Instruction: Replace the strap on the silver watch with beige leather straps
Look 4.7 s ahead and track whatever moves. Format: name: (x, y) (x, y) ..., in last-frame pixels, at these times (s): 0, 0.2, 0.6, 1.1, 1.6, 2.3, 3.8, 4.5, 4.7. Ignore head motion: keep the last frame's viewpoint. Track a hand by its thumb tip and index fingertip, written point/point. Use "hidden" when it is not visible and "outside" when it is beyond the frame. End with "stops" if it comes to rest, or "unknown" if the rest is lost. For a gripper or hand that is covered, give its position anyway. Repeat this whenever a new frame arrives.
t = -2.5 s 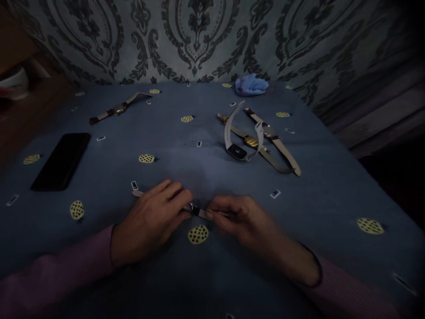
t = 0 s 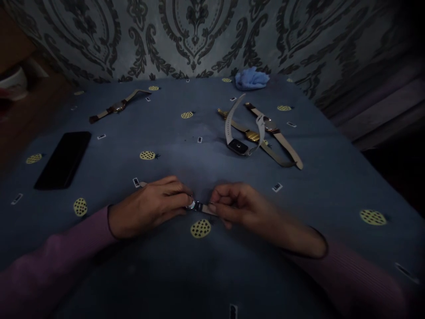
silver watch with one beige strap half: (191, 205) (190, 205) (189, 205) (188, 206) (188, 208) (189, 208) (186, 212) (191, 215) (191, 214)
beige leather strap half with buckle: (207, 209) (208, 211) (208, 213) (208, 215) (207, 218) (207, 217) (205, 214) stops
left hand: (186, 207)/(192, 208) (187, 208)/(194, 206) (189, 210)/(193, 209) (188, 213)/(191, 205) (188, 214)/(192, 207) (187, 215)/(192, 207) (188, 218)/(193, 215) (187, 216)/(197, 215) (189, 215)/(195, 217)
right hand: (202, 209)/(213, 214) (203, 212)/(216, 218) (201, 214)/(215, 217) (202, 219)/(215, 216) (200, 222)/(214, 219) (201, 222)/(214, 219) (202, 208)/(209, 212) (205, 205)/(211, 213) (206, 204)/(209, 213)

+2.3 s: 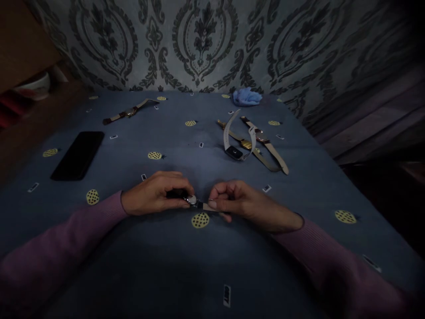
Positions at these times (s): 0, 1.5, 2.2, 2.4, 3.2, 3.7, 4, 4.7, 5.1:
silver watch with one beige strap half: (192, 200) (189, 204) (194, 207) (194, 206) (154, 174) stops
thin metal strap tool: (214, 199) (213, 198) (212, 197) (213, 197) (220, 194) (240, 197) (221, 222) (213, 220) (210, 217)
left hand: (191, 206)/(195, 200) (191, 209)/(196, 206) (190, 207)/(198, 208) (192, 206)/(196, 209) (190, 202)/(187, 215) stops
right hand: (203, 209)/(214, 209) (203, 201)/(209, 205) (206, 199)/(211, 206) (206, 199)/(209, 206) (213, 193)/(218, 204) (234, 197)/(230, 192) (218, 220)/(214, 227) (218, 219)/(216, 235) (212, 215)/(210, 229)

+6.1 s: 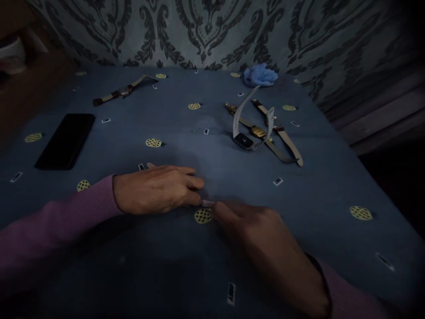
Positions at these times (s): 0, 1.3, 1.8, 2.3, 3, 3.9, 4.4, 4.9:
silver watch with one beige strap half: (151, 165) (150, 166) (150, 167) (150, 166) (194, 198) (201, 204) (201, 213) (197, 208)
beige leather strap half with buckle: (209, 204) (209, 204) (208, 204) (209, 204) (211, 203) (217, 207) (216, 216) (215, 211)
thin metal strap tool: hidden (212, 211) (212, 211) (212, 211) (220, 208) (228, 212) (227, 221) (225, 228)
left hand: (192, 198)/(188, 211) (190, 197)/(186, 210) (191, 198)/(187, 211) (191, 198)/(187, 211) (194, 197)/(199, 197) (217, 206)/(209, 212) (215, 208)/(208, 218) (211, 206)/(204, 217)
right hand: (224, 219)/(218, 228) (215, 207)/(213, 221) (216, 208)/(214, 222) (216, 207)/(215, 222) (219, 207)/(225, 220) (223, 211)/(226, 220) (220, 220)/(224, 227) (231, 226)/(231, 245)

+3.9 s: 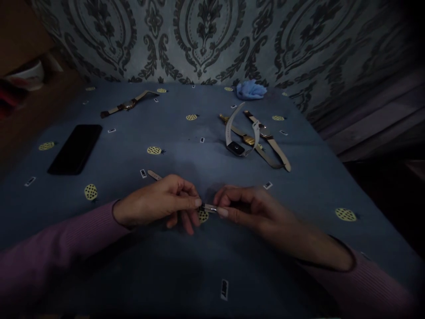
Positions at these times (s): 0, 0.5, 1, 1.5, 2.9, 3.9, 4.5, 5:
silver watch with one beige strap half: (195, 205) (195, 212) (192, 208) (190, 207) (189, 208) (195, 214) (187, 200) (187, 203)
beige leather strap half with buckle: (210, 207) (208, 215) (208, 212) (206, 211) (203, 211) (206, 220) (210, 215) (203, 209)
thin metal strap tool: (219, 211) (217, 218) (216, 224) (214, 220) (210, 221) (216, 229) (221, 221) (213, 214)
left hand: (209, 206)/(203, 212) (208, 207)/(201, 217) (204, 206)/(198, 216) (203, 205)/(197, 215) (204, 205)/(196, 214) (208, 212)/(198, 219) (182, 198)/(180, 196) (185, 206)/(190, 200)
right hand: (214, 209)/(218, 219) (211, 217)/(216, 225) (220, 222)/(221, 240) (217, 217)/(215, 232) (212, 217)/(212, 232) (211, 225)/(218, 241) (215, 219)/(225, 232) (208, 214)/(213, 222)

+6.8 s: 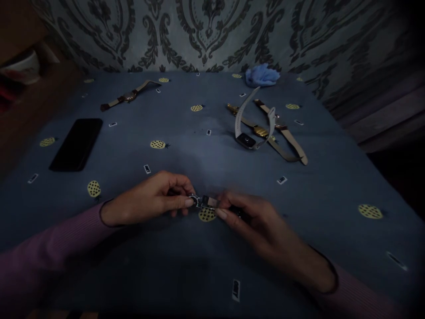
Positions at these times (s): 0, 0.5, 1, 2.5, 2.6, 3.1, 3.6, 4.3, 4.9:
silver watch with one beige strap half: (195, 201) (194, 201) (192, 206) (190, 209) (188, 209) (191, 201) (193, 198) (191, 197) (193, 193)
beige leather strap half with buckle: (212, 202) (213, 200) (210, 212) (207, 213) (207, 213) (211, 201) (214, 198) (210, 199) (215, 195)
thin metal strap tool: (223, 210) (224, 209) (220, 219) (218, 218) (218, 218) (221, 210) (221, 206) (216, 209) (221, 205)
left hand: (197, 201)/(197, 206) (196, 202)/(196, 205) (195, 203)/(197, 210) (187, 222)/(199, 214) (188, 220)/(198, 213) (190, 209)/(205, 198) (192, 204)/(205, 194) (192, 204)/(192, 192) (194, 200)/(193, 187)
right hand: (217, 209)/(224, 223) (218, 207)/(226, 221) (214, 217)/(220, 228) (212, 218)/(218, 227) (212, 218)/(218, 228) (216, 208)/(222, 222) (221, 206)/(224, 221) (218, 207)/(219, 223) (222, 205)/(226, 221)

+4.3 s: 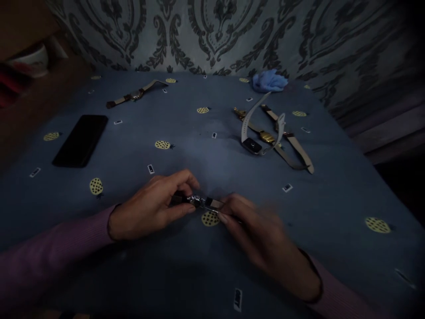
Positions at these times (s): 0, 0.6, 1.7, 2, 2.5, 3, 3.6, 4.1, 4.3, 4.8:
silver watch with one beige strap half: (195, 200) (198, 196) (206, 177) (207, 179) (208, 180) (209, 182) (205, 182) (201, 183) (201, 186) (200, 187)
beige leather strap half with buckle: (215, 204) (221, 200) (235, 181) (233, 181) (232, 182) (232, 182) (225, 186) (220, 188) stops
thin metal strap tool: (221, 214) (227, 210) (239, 192) (236, 192) (236, 192) (236, 192) (229, 195) (225, 196) (224, 196) (221, 197)
left hand: (196, 207)/(197, 195) (199, 203)/(199, 191) (205, 182)/(206, 181) (206, 184)/(205, 183) (205, 186)/(204, 186) (205, 185)/(205, 186) (203, 187)/(203, 188) (203, 190)/(219, 178) (203, 190)/(220, 186) (202, 189)/(215, 189)
right hand: (223, 212)/(224, 229) (228, 210)/(231, 227) (241, 192)/(241, 208) (240, 194)/(238, 208) (237, 193)/(235, 207) (237, 194)/(234, 206) (230, 196)/(225, 206) (226, 197)/(226, 212) stops

